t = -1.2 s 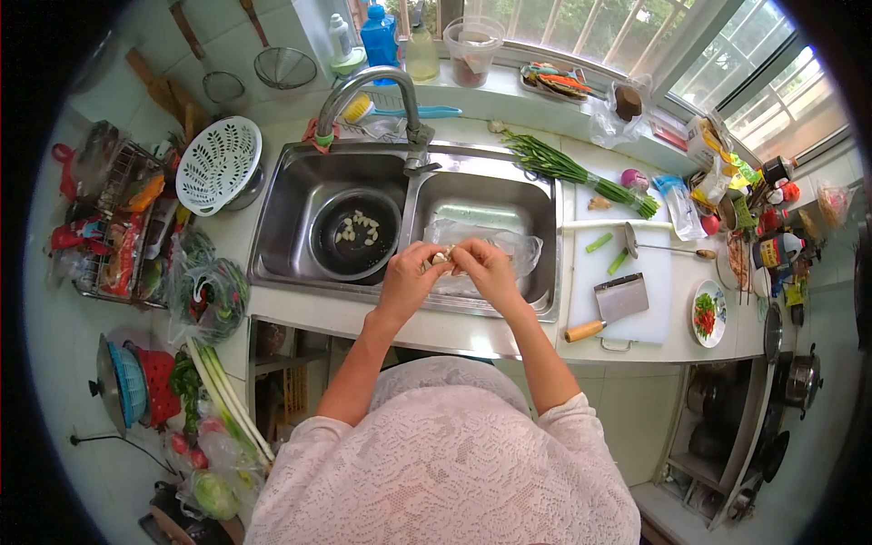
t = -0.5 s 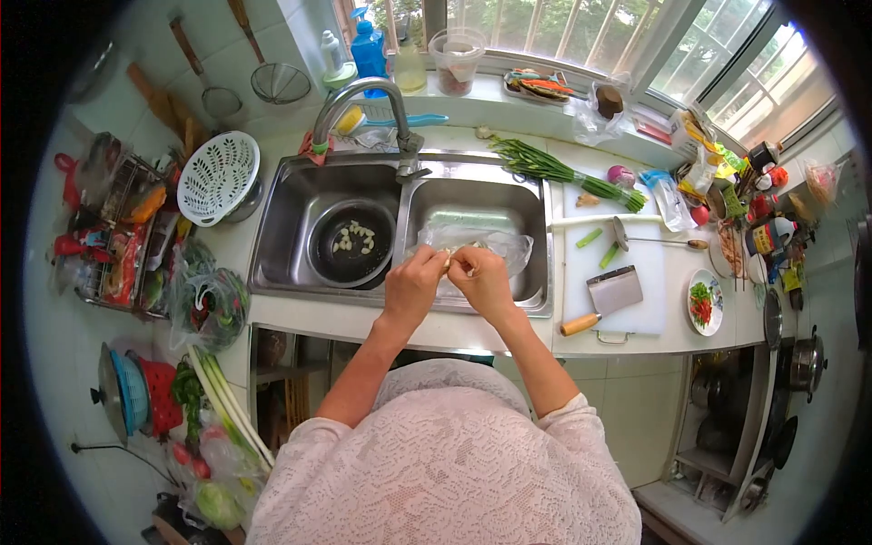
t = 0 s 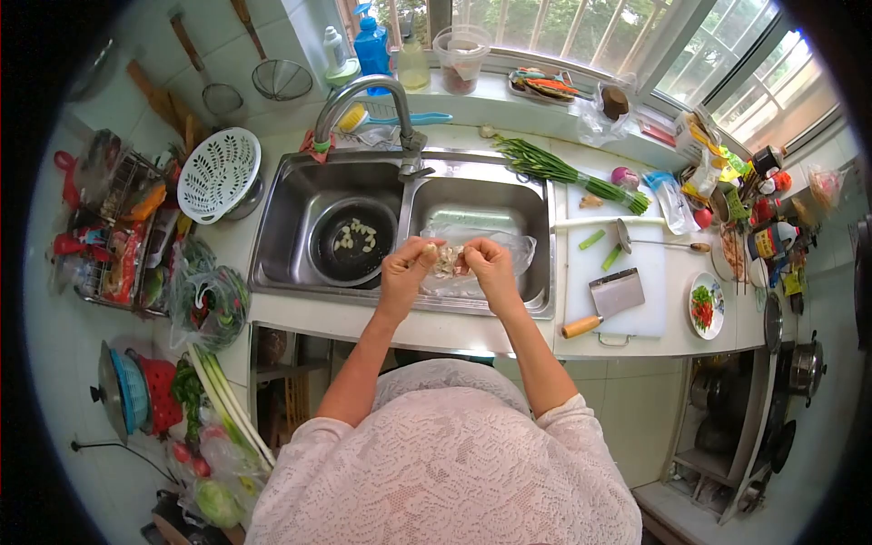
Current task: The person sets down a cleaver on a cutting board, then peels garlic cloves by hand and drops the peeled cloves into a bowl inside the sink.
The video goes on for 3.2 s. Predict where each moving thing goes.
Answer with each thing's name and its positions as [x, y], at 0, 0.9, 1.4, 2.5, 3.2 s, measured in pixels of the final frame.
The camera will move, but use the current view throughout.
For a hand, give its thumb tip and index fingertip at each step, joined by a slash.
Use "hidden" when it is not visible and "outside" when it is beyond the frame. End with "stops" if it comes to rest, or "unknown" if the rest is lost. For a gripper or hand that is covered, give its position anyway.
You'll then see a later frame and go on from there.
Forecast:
pale garlic clove: [431, 251] [443, 239] [431, 238] [419, 240] [407, 254]
unpeeled garlic clove: hidden hidden hidden [412, 267] [384, 293]
left hand: [438, 251]/[445, 245] [439, 244]/[446, 233] [424, 236]/[441, 233] [408, 233]/[426, 243] [363, 273]/[387, 274]
right hand: [464, 251]/[459, 257] [451, 244]/[454, 238] [465, 235]/[466, 231] [461, 253]/[465, 249] [408, 255]/[407, 253]

